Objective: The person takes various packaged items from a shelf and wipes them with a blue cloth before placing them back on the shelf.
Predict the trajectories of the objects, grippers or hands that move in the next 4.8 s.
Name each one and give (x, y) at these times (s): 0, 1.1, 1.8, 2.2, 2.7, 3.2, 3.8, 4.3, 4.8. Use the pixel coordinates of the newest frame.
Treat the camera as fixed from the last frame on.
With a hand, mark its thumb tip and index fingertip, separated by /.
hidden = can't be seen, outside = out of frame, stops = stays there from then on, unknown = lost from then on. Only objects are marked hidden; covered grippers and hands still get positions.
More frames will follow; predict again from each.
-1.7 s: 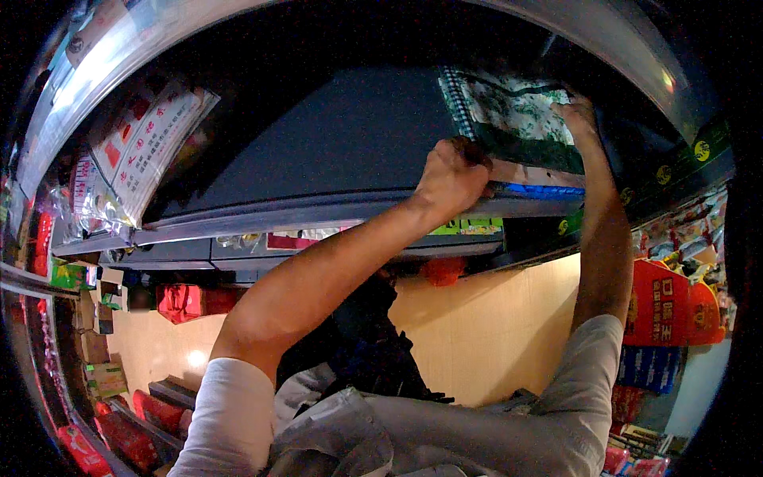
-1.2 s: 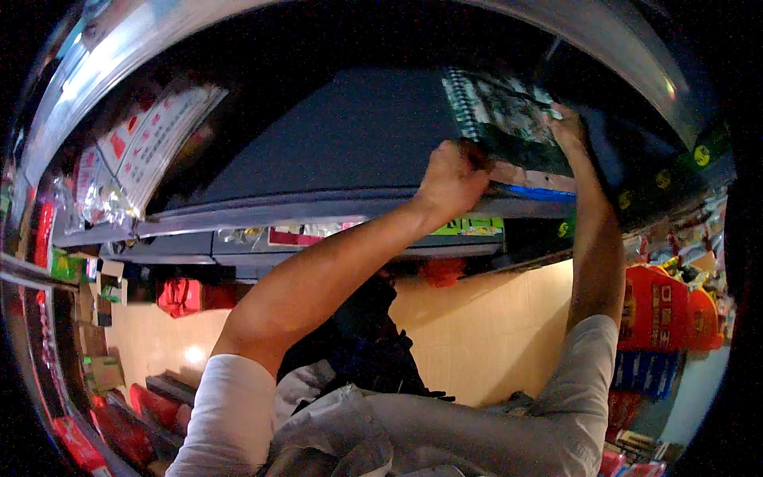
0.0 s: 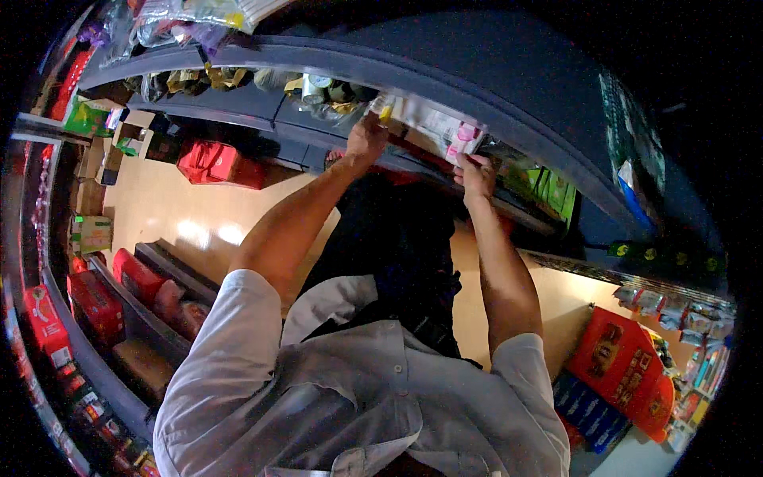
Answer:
pink striped apron package: (427, 124) (411, 221) (389, 227) (391, 248) (391, 250) (381, 258) (385, 254) (381, 254) (392, 240)
dark blue cloth: (439, 292) (439, 292) (440, 282) (514, 283) (354, 240) (398, 193) (370, 175) (437, 191) (366, 311)
left hand: (389, 133)/(383, 124) (358, 253)/(356, 238) (329, 249)/(335, 239) (352, 307)/(356, 297) (359, 315)/(362, 309) (340, 217)/(337, 206) (333, 185)/(351, 179) (323, 178)/(349, 179) (344, 168)/(357, 171)
right hand: (458, 152)/(466, 156) (415, 329)/(426, 293) (428, 312)/(427, 286) (532, 296)/(533, 271) (362, 253)/(358, 227) (404, 203)/(416, 182) (389, 201)/(375, 179) (438, 196)/(434, 167) (379, 335)/(357, 329)

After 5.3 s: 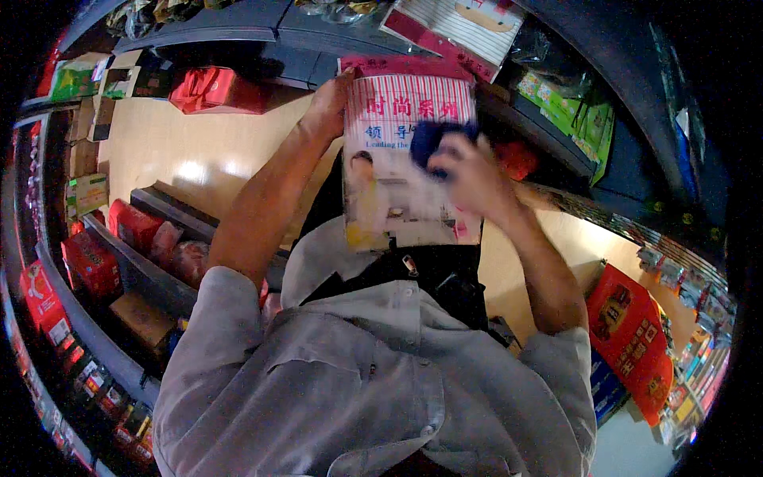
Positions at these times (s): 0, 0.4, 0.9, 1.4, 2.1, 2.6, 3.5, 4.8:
pink striped apron package: (411, 155) (407, 152) (399, 144) (394, 148) (394, 142) (439, 143) (394, 174) (393, 147)
dark blue cloth: (438, 145) (480, 213) (435, 210) (467, 218) (494, 226) (568, 197) (523, 193) (414, 115)
left hand: (351, 70)/(370, 75) (354, 66)/(373, 69) (347, 77)/(356, 76) (352, 79)/(345, 69) (455, 174)/(449, 126) (398, 103)/(413, 64) (343, 138)/(363, 124) (353, 92)/(379, 95)
right hand: (455, 181)/(437, 163) (485, 191)/(454, 166) (448, 204)/(422, 192) (485, 251)/(468, 233) (504, 238)/(505, 210) (585, 223)/(600, 191) (536, 183)/(528, 163) (431, 94)/(414, 72)

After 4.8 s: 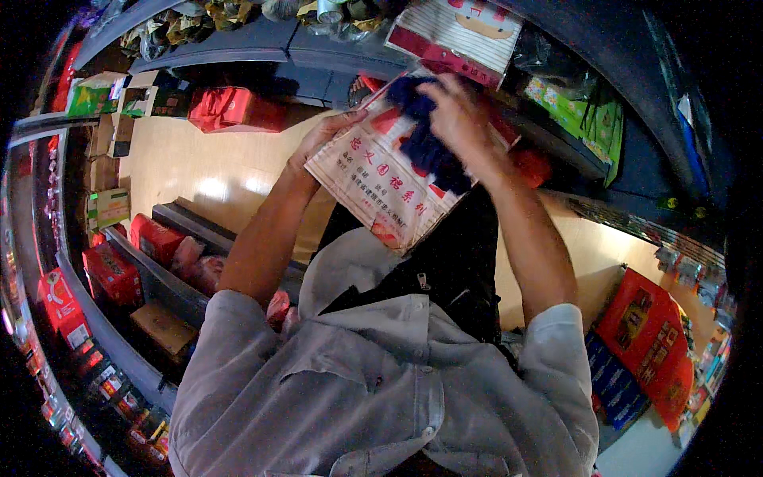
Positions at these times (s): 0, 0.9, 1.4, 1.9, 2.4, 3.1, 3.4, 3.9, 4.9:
pink striped apron package: (405, 161) (399, 155) (434, 135) (429, 162) (403, 180) (261, 170) (477, 88) hidden (680, 91)
dark blue cloth: (424, 129) (486, 150) (586, 162) (363, 160) (473, 181) (458, 192) hidden hidden (454, 189)
left hand: (364, 110)/(390, 112) (355, 117)/(373, 111) (438, 232)/(466, 200) (340, 176)/(337, 161) (326, 165)/(329, 159) (135, 213)/(129, 180) (156, 134)/(162, 79) (659, 73)/(655, 44) (663, 94)/(662, 86)
right hand: (439, 107)/(421, 87) (517, 150)/(505, 127) (614, 169)/(635, 139) (371, 180)/(346, 168) (487, 187)/(481, 159) (464, 220)/(476, 182) (499, 294)/(481, 205) unknown

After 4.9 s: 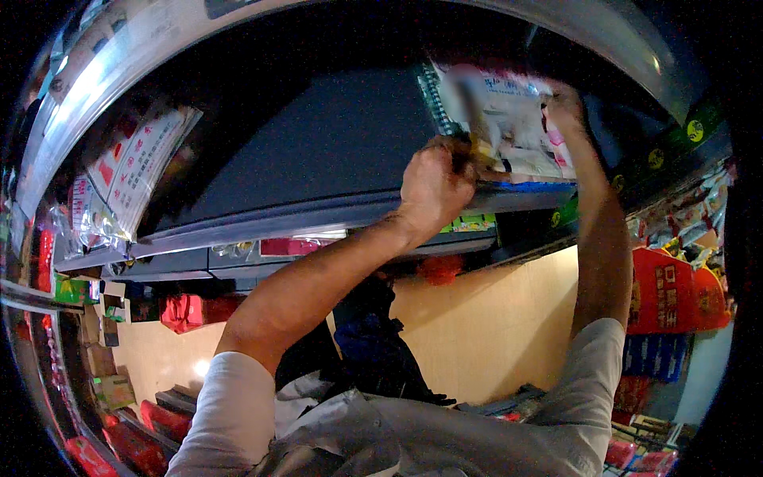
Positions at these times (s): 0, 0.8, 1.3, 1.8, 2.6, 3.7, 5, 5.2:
pink striped apron package: (507, 122) (493, 140) stops
maroon striped apron package: (298, 243) (313, 224) (319, 213) (303, 250) (330, 349) (332, 337) (309, 334) (312, 333)
dark blue cloth: (364, 328) (364, 328) (355, 346) (426, 320) (328, 299) (401, 351) (338, 382) (303, 379)
left hand: (467, 167)/(466, 157) (295, 242)/(273, 235) (289, 221)/(274, 219) (276, 286)/(276, 275) (314, 403)/(319, 393) (293, 366)/(312, 365) (278, 357)/(300, 353) (275, 357)/(298, 353)
right hand: (541, 94)/(543, 85) (396, 332)/(397, 323) (367, 375)/(359, 349) (416, 330)/(415, 317) (325, 285)/(313, 272) (402, 339)/(391, 331) (336, 393)/(323, 381) (319, 398)/(294, 395)

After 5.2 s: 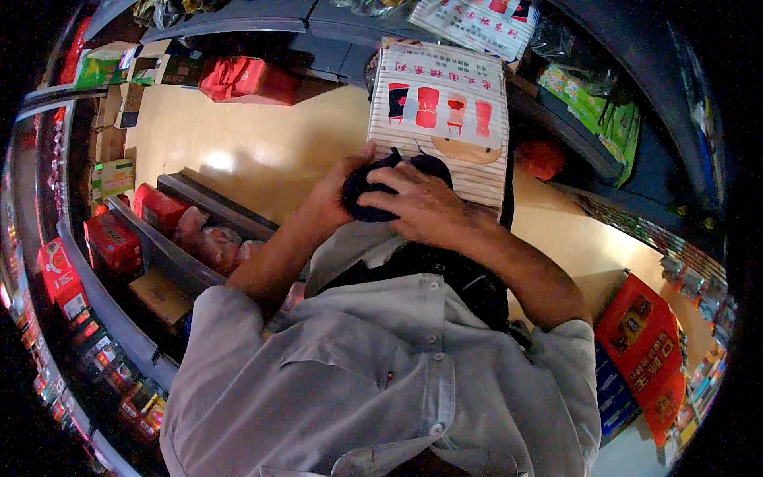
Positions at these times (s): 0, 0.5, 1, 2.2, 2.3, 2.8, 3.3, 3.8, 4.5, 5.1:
maroon striped apron package: (439, 129) (435, 127) (410, 57) (393, 162) (393, 162) (399, 169) (398, 155) (395, 138) (441, 96) (420, 148)
dark blue cloth: (381, 187) (499, 224) (589, 176) (478, 153) (479, 161) (470, 90) (516, 124) (515, 222) (607, 185) (513, 146)
left hand: (366, 141)/(396, 148) (381, 144)/(400, 149) (349, 153)/(341, 134) (421, 153)/(417, 123) (426, 127)/(418, 96) (441, 98)/(459, 84) (435, 83)/(445, 73) (416, 49)/(416, 39) (296, 85)/(318, 70) (349, 190)/(350, 186)
right hand: (402, 219)/(373, 202) (513, 225)/(504, 207) (605, 176)/(613, 158) (493, 180)/(489, 154) (494, 189)/(491, 163) (479, 122)/(489, 87) (520, 114)/(525, 94) (530, 226)/(530, 206) (645, 171)/(645, 159) (505, 153)/(513, 143)

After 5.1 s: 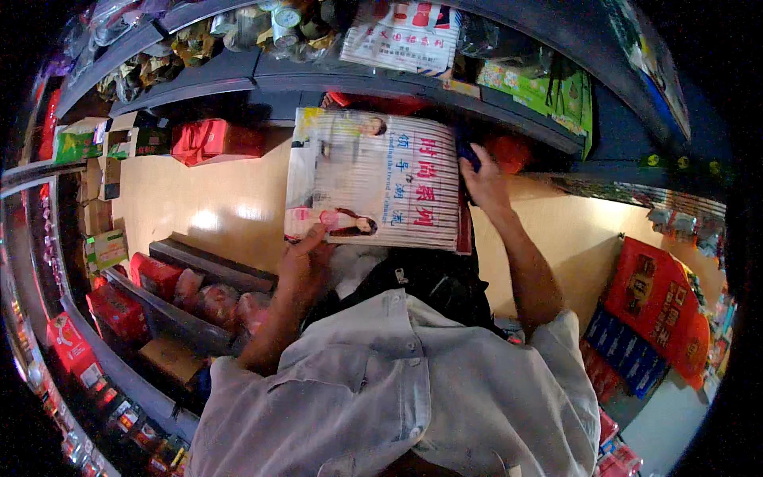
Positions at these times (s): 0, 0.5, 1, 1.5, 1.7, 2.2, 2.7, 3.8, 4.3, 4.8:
dark blue cloth: (467, 153) (391, 131) (499, 173) (440, 174) (435, 145) (424, 144) (454, 205) (447, 141) (429, 174) (482, 211)
left hand: (319, 231)/(321, 227) (312, 183)/(313, 182) (355, 200)/(340, 167) (428, 194)/(436, 151) (434, 186)/(426, 149) (437, 214)/(419, 165) (429, 193)/(423, 156) (301, 189)/(307, 187) (292, 187)/(298, 187) (302, 240)/(311, 213)
right hand: (461, 162)/(467, 150) (381, 167)/(368, 146) (521, 158)/(520, 149) (443, 181)/(446, 163) (439, 142)/(442, 130) (426, 157)/(428, 136) (459, 222)/(459, 205) (445, 127)/(441, 109) (443, 205)/(427, 190) (482, 233)/(470, 197)

